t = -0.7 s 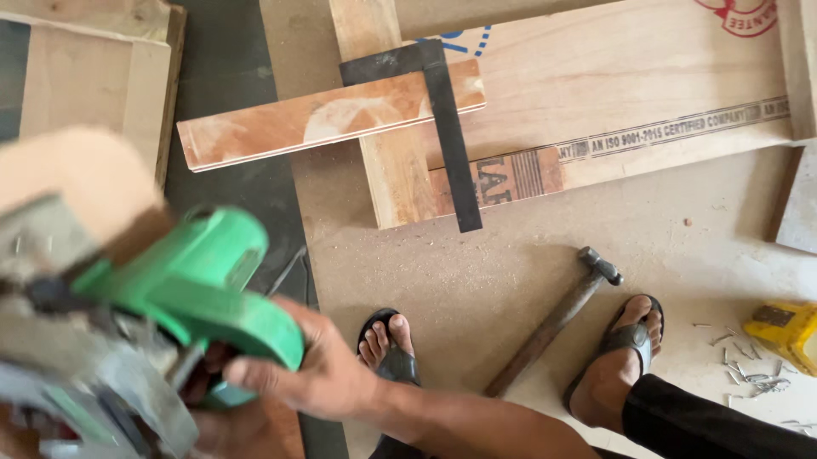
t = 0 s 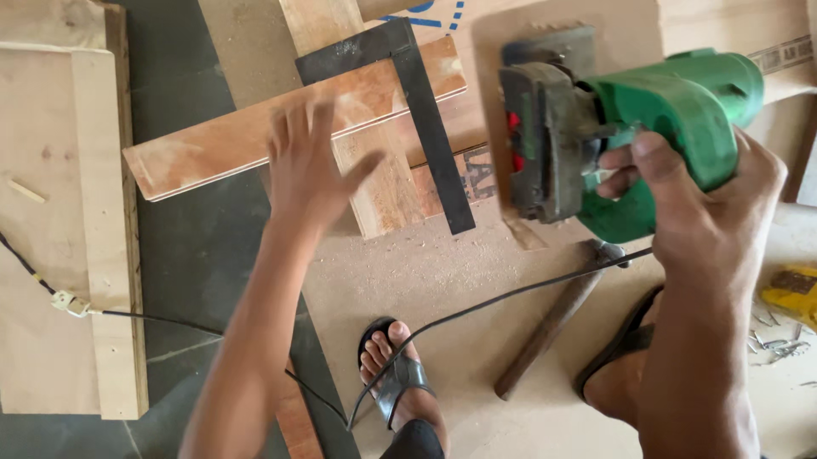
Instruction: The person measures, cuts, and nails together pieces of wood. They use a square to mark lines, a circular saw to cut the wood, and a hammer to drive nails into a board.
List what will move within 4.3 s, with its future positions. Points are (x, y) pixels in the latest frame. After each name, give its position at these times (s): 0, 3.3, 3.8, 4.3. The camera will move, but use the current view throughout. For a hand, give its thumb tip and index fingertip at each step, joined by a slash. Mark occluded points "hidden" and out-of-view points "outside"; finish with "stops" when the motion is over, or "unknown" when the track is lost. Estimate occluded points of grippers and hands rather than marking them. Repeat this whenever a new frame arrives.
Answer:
green circular saw with plywood base: (613, 134) hidden (531, 150) (516, 121)
long orange plywood strip: (296, 119) hidden hidden (261, 131)
black metal try square: (421, 102) (421, 102) (421, 102) (427, 131)

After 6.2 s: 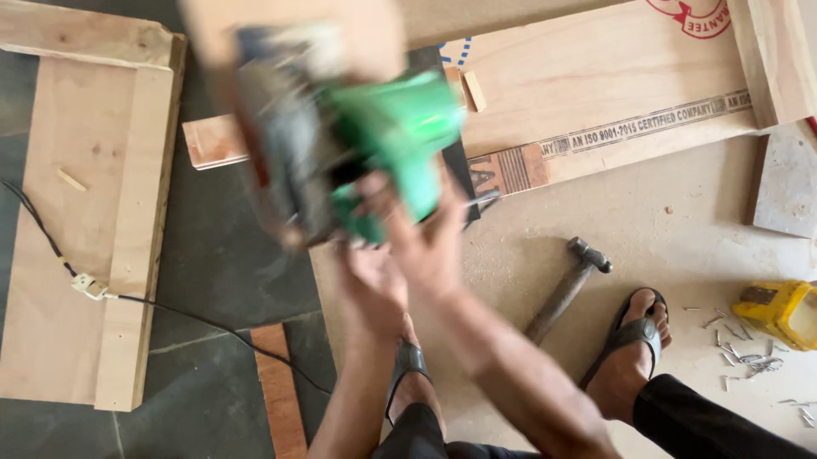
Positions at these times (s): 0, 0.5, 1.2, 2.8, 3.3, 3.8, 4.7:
green circular saw with plywood base: (338, 128) (77, 341) (209, 262) (347, 254) stops
long orange plywood strip: (223, 140) (223, 140) (223, 140) (320, 21) (661, 25) (669, 144) (684, 124)
left hand: (385, 238)/(371, 209) (110, 372)/(101, 371) (197, 284)/(183, 283) (419, 154)/(411, 141) (375, 140)/(371, 123) (511, 180)/(502, 192) (517, 172)/(515, 181)
right hand: (375, 180)/(371, 164) (436, 109)/(430, 103) (467, 50)/(490, 38) (391, 87)/(358, 38) (673, 118)/(680, 49) (638, 201)/(659, 150) (629, 173)/(651, 113)

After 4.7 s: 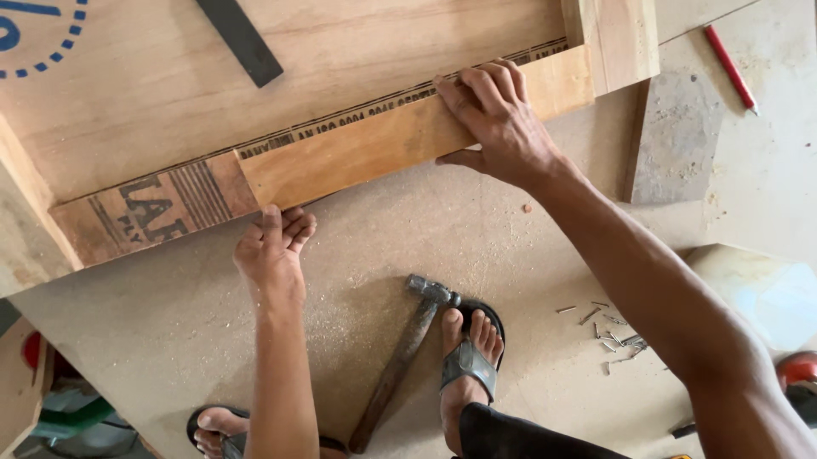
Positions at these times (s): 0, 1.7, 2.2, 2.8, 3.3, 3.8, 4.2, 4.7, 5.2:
long orange plywood strip: (419, 130) (417, 118) (422, 124) (417, 118) (412, 116) (498, 59) outside outside outside
left hand: (270, 208)/(287, 213) (276, 211)/(242, 139) (279, 214)/(245, 145) (284, 213)/(242, 140) (282, 209)/(214, 129) (262, 203)/(198, 133) (254, 245)/(198, 183) outside outside
right hand: (438, 170)/(434, 86) (437, 151)/(430, 72) unknown

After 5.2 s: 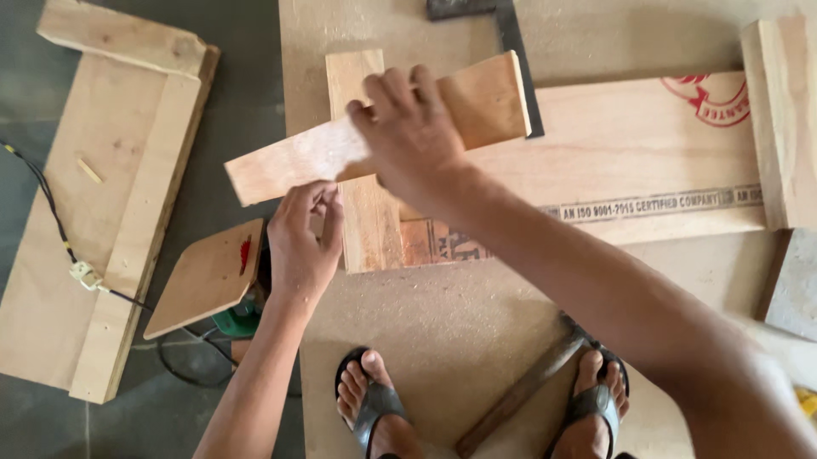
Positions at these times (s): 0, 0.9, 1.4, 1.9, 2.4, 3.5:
green circular saw with plywood base: (217, 280) (217, 280) (217, 280) (217, 280) (217, 280) (159, 300)
long orange plywood strip: (379, 130) (373, 109) (361, 110) (325, 119) (314, 123) (317, 125)
black metal try square: (511, 38) (511, 38) (525, 19) (425, 102) (419, 122) (428, 130)
left hand: (338, 204)/(337, 188) (392, 172)/(384, 153) (424, 162)/(432, 114) (391, 158)/(393, 122) (375, 161)/(371, 134) (188, 273)/(187, 268)
right hand: (393, 164)/(360, 104) (546, 88)/(571, 50) (538, 53)/(557, 39) (439, 171)/(460, 152) (430, 186)/(454, 155) (378, 231)/(368, 216)

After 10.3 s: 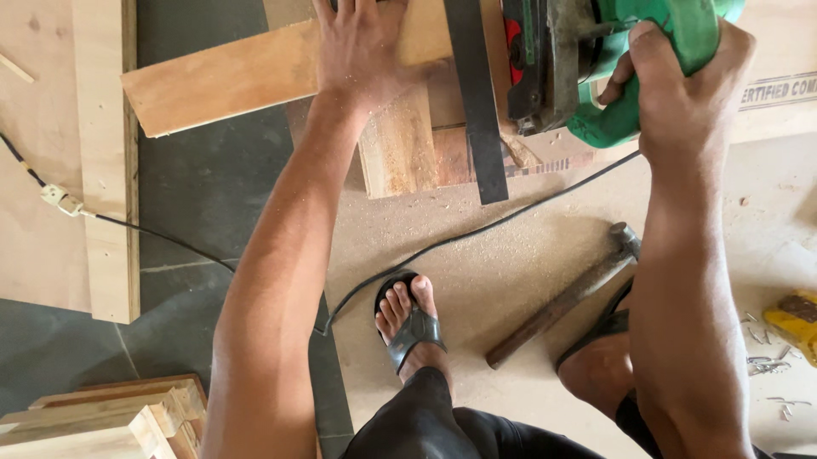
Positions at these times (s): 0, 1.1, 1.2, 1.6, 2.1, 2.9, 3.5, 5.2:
green circular saw with plywood base: (587, 70) outside outside outside outside (98, 317) (183, 245) (194, 211)
long orange plywood strip: (300, 61) (307, 75) (306, 76) (302, 75) (301, 67) (301, 67) (301, 67) (271, 26)
black metal try square: (474, 83) (465, 54) (464, 55) (467, 61) (449, 37) (449, 37) outside outside
left hand: (442, 71)/outside (439, 84)/outside (439, 84)/outside (436, 81)/outside (529, 187)/(521, 144) (103, 400)/(76, 386) (183, 271)/(165, 274) (274, 100)/(260, 106)
right hand: (645, 33)/(625, 51) outside outside outside outside (390, 205)/(410, 144) outside outside

